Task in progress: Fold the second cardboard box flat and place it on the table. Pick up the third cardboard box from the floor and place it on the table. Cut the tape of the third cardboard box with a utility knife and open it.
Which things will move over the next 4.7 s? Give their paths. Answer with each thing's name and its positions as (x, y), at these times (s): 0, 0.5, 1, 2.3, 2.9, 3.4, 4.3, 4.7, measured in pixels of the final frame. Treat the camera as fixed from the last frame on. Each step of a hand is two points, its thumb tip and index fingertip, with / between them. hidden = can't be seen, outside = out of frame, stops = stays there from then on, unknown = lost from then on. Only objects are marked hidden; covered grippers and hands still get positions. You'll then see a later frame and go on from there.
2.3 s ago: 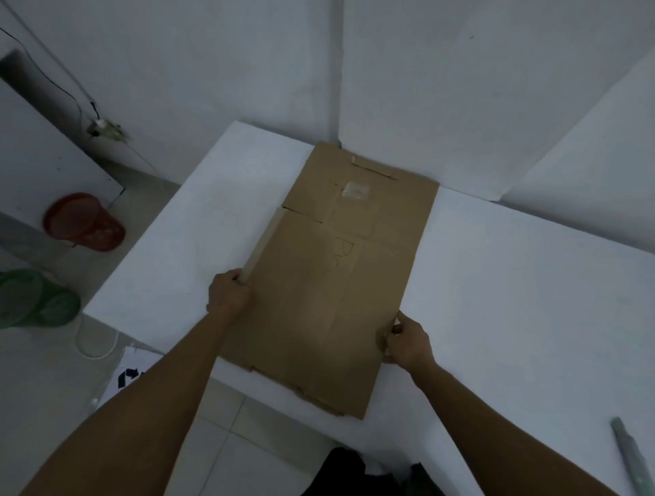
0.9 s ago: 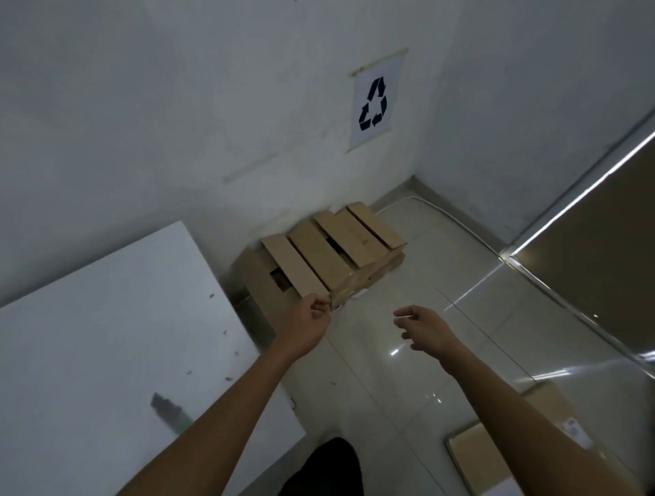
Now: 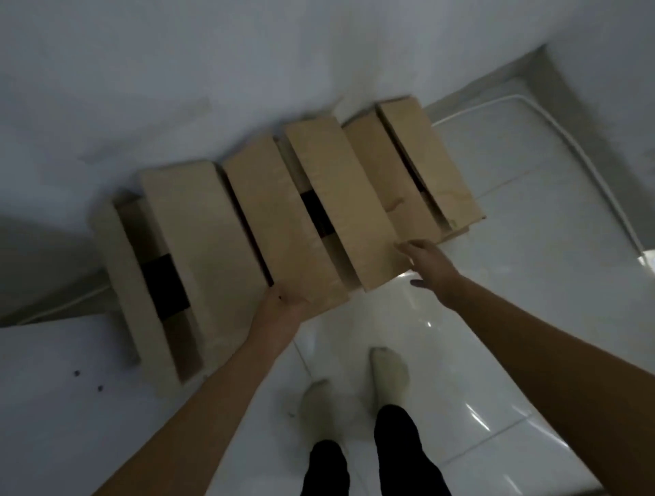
cardboard box with yellow printed interior: (315, 215) (313, 199) (364, 203) hidden hidden hidden hidden hidden
left hand: (301, 305)/(296, 296) (317, 278)/(285, 275) (257, 305)/(275, 303) unknown
right hand: (395, 243)/(405, 244) (387, 228)/(392, 237) (513, 258)/(463, 243) unknown

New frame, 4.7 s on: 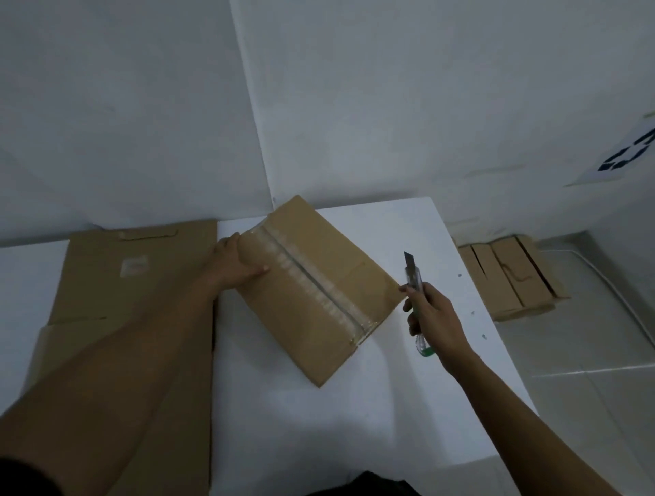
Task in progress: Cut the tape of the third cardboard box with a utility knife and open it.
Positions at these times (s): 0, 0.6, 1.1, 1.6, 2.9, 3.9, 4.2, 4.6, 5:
cardboard box with yellow printed interior: (315, 288) (372, 360) (367, 356) (368, 353) (374, 353) (362, 349) (352, 342) (354, 341) (356, 337)
gray and green utility knife: (418, 305) (329, 296) (308, 292) (305, 297) (362, 340) (448, 391) (463, 389) (474, 415) (451, 414)
left hand: (271, 270)/(235, 233) (316, 339)/(280, 292) (315, 341)/(284, 296) (315, 340)/(283, 296) (314, 344)/(283, 297) (348, 345)/(341, 311) (341, 338)/(326, 308) (424, 317)/(402, 280) (447, 334)/(423, 283)
right hand: (410, 288)/(402, 296) (327, 302)/(340, 309) (311, 298)/(318, 295) (310, 304)/(315, 298) (359, 341)/(367, 337) (476, 401)/(466, 385) (486, 411)/(497, 403) (471, 384)/(465, 405) (458, 383)/(446, 404)

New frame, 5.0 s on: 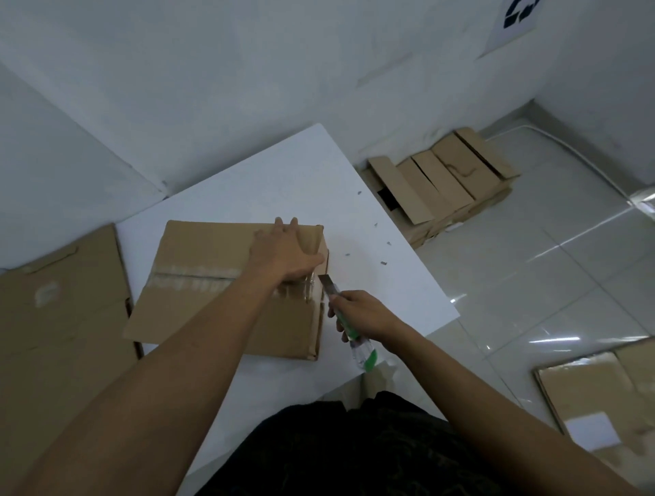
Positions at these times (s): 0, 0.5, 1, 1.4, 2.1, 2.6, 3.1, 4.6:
cardboard box with yellow printed interior: (233, 286) (231, 282) (229, 284) (228, 292) (229, 289) (229, 289) (231, 288) (214, 279)
gray and green utility knife: (348, 323) (340, 313) (340, 341) (350, 303) (336, 304) (358, 243) (344, 320) (334, 327)
left hand: (323, 254)/(294, 213) (319, 245)/(293, 210) (316, 253)/(292, 214) (316, 284)/(276, 242) (308, 321)/(281, 280) (309, 331)/(283, 283) (241, 286)/(239, 232) (285, 256)/(273, 232)
right hand: (335, 295)/(330, 317) (325, 280)/(323, 303) (320, 309)/(323, 330) (348, 304)/(350, 311) (326, 311)/(326, 296) (356, 243)/(359, 233) (325, 300)/(329, 320) (331, 293)/(332, 301)

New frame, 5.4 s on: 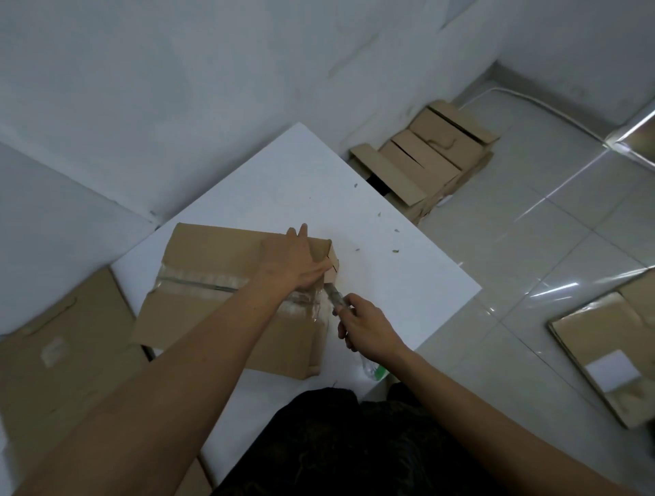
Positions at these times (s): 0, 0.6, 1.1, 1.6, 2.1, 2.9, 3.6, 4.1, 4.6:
cardboard box with yellow printed interior: (237, 297) (231, 301) (222, 300) (199, 314) (185, 327) (195, 305) (190, 302) (201, 304) (218, 330)
gray and green utility knife: (353, 327) (343, 349) (343, 328) (336, 343) stops
left hand: (329, 256)/(302, 219) (328, 262)/(303, 225) (305, 331)/(270, 293) (246, 380)/(220, 339) (162, 411)/(171, 397) (189, 368)/(165, 340) (285, 357)/(297, 327) (178, 338)/(177, 319) (159, 348)/(114, 326)
right hand: (338, 302)/(337, 315) (328, 330)/(329, 345) (333, 330)/(334, 333) (328, 299)/(327, 261) (268, 332)/(252, 294) (291, 286)/(299, 307) (291, 243)/(301, 218) (264, 339)/(286, 283) (291, 340)/(314, 314)

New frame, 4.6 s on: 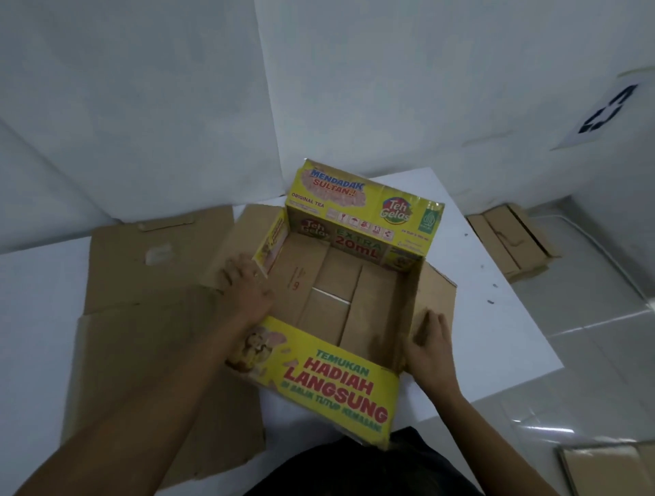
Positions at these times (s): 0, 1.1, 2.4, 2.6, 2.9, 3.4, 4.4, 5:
cardboard box with yellow printed interior: (333, 297) (397, 194) (321, 223) (329, 245) (324, 246) (316, 243) (343, 280) (336, 285)
left hand: (269, 291)/(242, 255) (367, 234)/(360, 219) (278, 209)/(282, 208) (313, 224)/(257, 176) (285, 216)/(270, 218) (251, 176)/(244, 195) (285, 298)/(279, 302) (253, 271)/(257, 274)
right hand: (402, 332)/(421, 320) (413, 246)/(388, 236) (410, 214)/(420, 210) (423, 173)/(424, 180) (428, 145)/(435, 152) (441, 171)/(392, 189) (387, 281)/(402, 266) (384, 249)/(381, 249)

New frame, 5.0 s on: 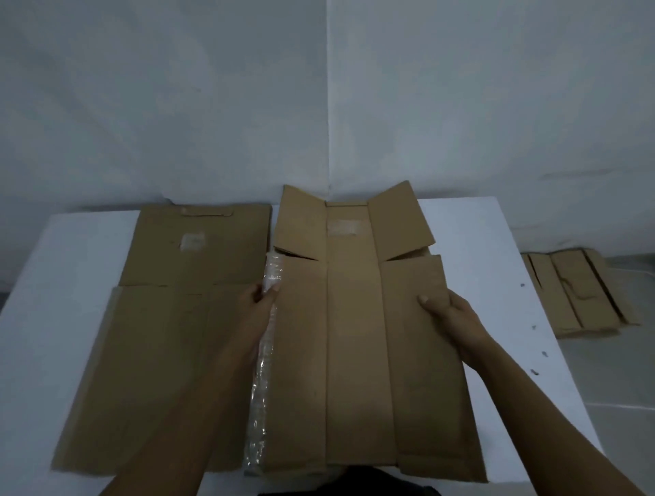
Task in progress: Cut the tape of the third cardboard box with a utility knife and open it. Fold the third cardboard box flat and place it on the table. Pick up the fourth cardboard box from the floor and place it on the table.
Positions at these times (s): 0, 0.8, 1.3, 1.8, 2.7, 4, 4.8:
cardboard box with yellow printed interior: (356, 332) (26, 390) (71, 357) (117, 353) (427, 416) stops
plain tan cardboard box: hidden hidden hidden hidden outside (502, 289) outside
left hand: (279, 283)/(283, 286) (59, 324)/(61, 308) (84, 356)/(89, 348) (120, 350)/(99, 315) (640, 474)/(639, 454) (482, 315)/(469, 322) outside/(636, 314)
right hand: (422, 293)/(419, 289) (222, 319)/(229, 318) (243, 356)/(257, 345) (262, 370)/(281, 356) outside (535, 319)/(531, 318) outside

